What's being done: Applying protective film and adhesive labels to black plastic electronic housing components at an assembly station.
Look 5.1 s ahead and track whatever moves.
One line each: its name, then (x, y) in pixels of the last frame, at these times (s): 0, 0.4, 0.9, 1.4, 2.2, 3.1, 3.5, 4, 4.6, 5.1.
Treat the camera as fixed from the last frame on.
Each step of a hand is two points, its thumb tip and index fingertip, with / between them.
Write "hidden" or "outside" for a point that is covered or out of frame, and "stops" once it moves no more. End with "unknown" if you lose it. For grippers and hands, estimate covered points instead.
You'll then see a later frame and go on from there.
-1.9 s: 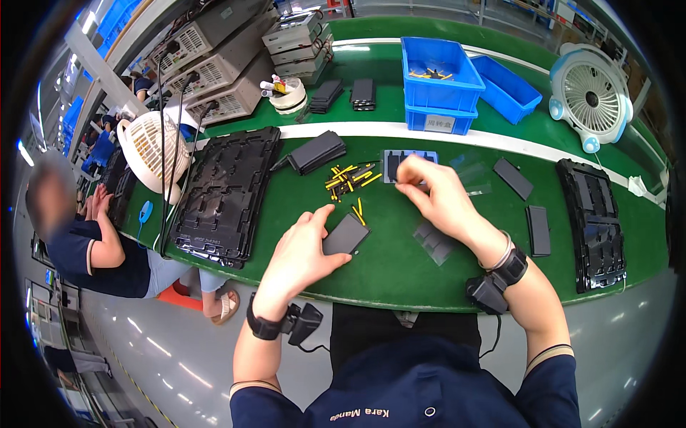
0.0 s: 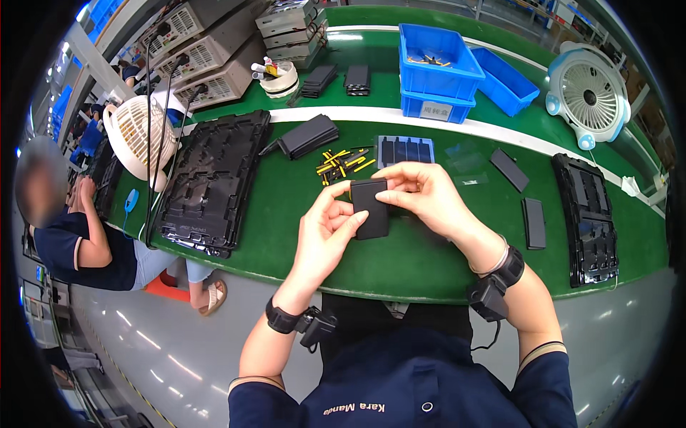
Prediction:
flat black rectangular housing: (370, 209) (371, 214) (369, 207) (374, 197) (383, 201) (395, 201) (360, 202) (355, 209) (398, 237) (382, 236)
clear film label backing sheet: (427, 231) (427, 231) (427, 231) (427, 231) (427, 231) (427, 231) (432, 224) (442, 274) (425, 235) (425, 235)
left hand: (364, 216)/(353, 184) (364, 182)/(360, 179) (362, 174)/(365, 174) (366, 178)/(364, 160) (357, 178)/(359, 170) (356, 209)/(382, 196) (322, 218)/(355, 196) (324, 223)/(347, 199) (360, 248)/(380, 232) (343, 245)/(367, 230)
right hand: (379, 196)/(377, 183) (381, 199)/(382, 183) (382, 193)/(383, 176) (389, 182)/(387, 166) (388, 187)/(391, 165) (400, 189)/(399, 170) (439, 254)/(441, 208) (463, 275)/(457, 264) (401, 208)/(392, 203) (417, 202)/(409, 183)

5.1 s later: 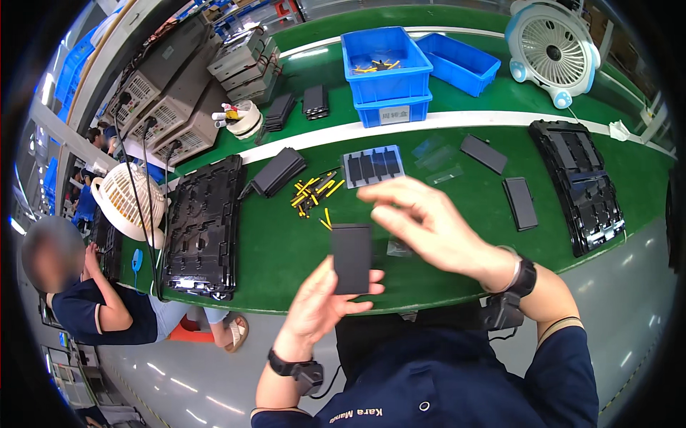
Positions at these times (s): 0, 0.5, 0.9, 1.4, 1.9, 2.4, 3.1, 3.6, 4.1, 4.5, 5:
flat black rectangular housing: (352, 259) (297, 269) (297, 269) (297, 269) (299, 270) (300, 270) (360, 268) (367, 248) stops
clear film label backing sheet: (400, 246) (425, 283) (411, 311) (386, 260) (406, 248) (418, 243) (414, 245) stops
narrow clear liner strip: hidden hidden hidden hidden (359, 257) (430, 153) hidden hidden hidden hidden hidden
left hand: (324, 270)/(349, 249) (277, 278)/(267, 252) (381, 305)/(392, 295) (370, 253)/(362, 240) (343, 246)/(346, 227) (313, 277)/(277, 245) (346, 270)/(361, 251) (359, 275)/(375, 251) (362, 279)/(379, 256) stops
right hand: (382, 217)/(373, 199) (438, 310)/(432, 287) (422, 259)/(394, 265) (390, 256)/(382, 247) (405, 243)/(396, 216) (450, 160)/(442, 153) (374, 257)/(364, 229) (432, 265)/(419, 246) (435, 277)/(413, 257) stops

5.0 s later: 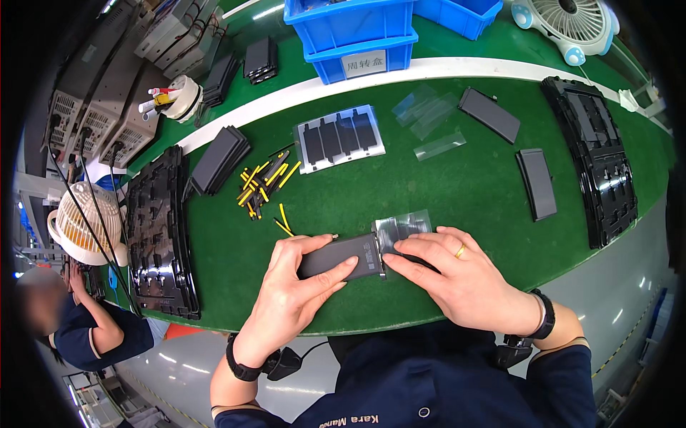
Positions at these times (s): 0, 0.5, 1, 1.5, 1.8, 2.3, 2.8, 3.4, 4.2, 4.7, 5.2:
flat black rectangular housing: (342, 259) (341, 259) (340, 255) (335, 282) (347, 278) (347, 263) (329, 269) (346, 271) (336, 273) (364, 298) (332, 282)
clear film label backing sheet: (403, 239) (402, 239) (401, 236) (349, 170) (329, 191) (319, 175) (315, 187) (334, 182) (325, 192) hidden hidden
left hand: (339, 288)/(358, 262) (336, 287)/(358, 262) (337, 284)/(357, 260) (355, 281)/(257, 231) (334, 261)/(276, 190) (344, 241)/(330, 222) (321, 247)/(314, 230) (340, 253)/(309, 218) (348, 252)/(332, 227) (361, 278)/(357, 239) (334, 259)/(327, 227)
right hand: (431, 281)/(397, 258) (431, 281)/(394, 256) (427, 274)/(393, 251) (366, 265)/(353, 206) (356, 249)/(353, 219) (358, 235)/(354, 191) (380, 241)/(352, 196) (337, 269)/(353, 250) (348, 254)/(363, 235) (369, 262)/(331, 222) (368, 262)/(353, 230)

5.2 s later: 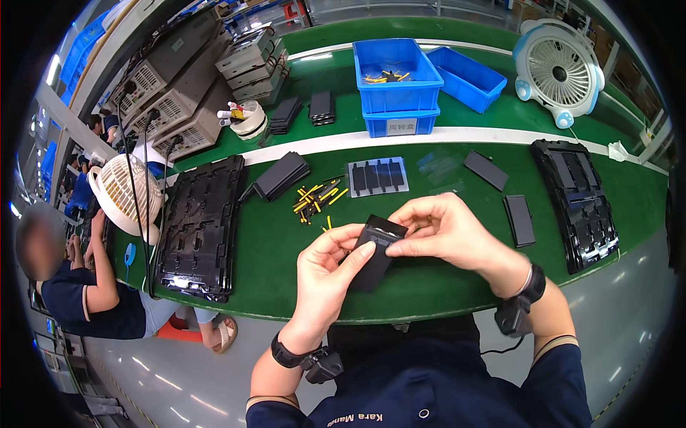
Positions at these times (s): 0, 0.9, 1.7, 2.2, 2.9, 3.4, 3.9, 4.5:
flat black rectangular housing: (373, 256) (367, 263) (355, 258) (347, 267) (355, 272) (363, 271) (368, 273) (362, 273)
left hand: (372, 249)/(369, 228) (362, 254)/(357, 228) (353, 243)/(346, 220) (342, 245)/(335, 221) (354, 255)/(347, 226) (358, 256)/(352, 231) (364, 263)/(360, 238) (353, 261)/(352, 236)
right hand: (396, 250)/(387, 231) (397, 230)/(387, 239) (388, 208)/(373, 242) (380, 256)/(377, 228) (377, 252)/(385, 237) (383, 230)/(389, 226) (377, 231)/(382, 242) (396, 266)/(374, 239)

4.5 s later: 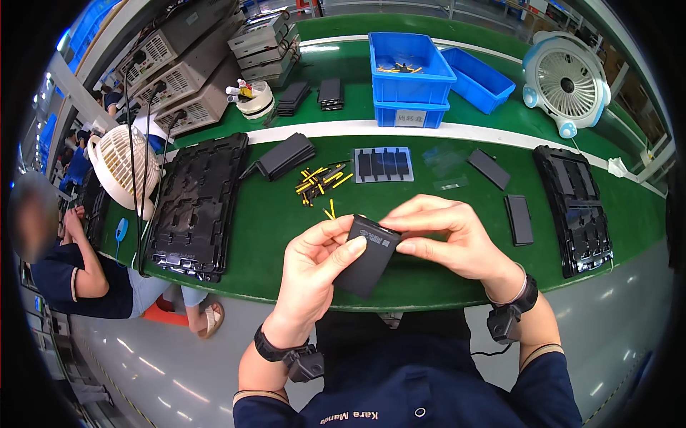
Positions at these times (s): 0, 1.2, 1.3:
left hand: (357, 244)/(357, 219) (369, 256)/(371, 232) (369, 256)/(371, 233)
right hand: (401, 251)/(380, 222) (405, 255)/(393, 252) (404, 255)/(393, 252)

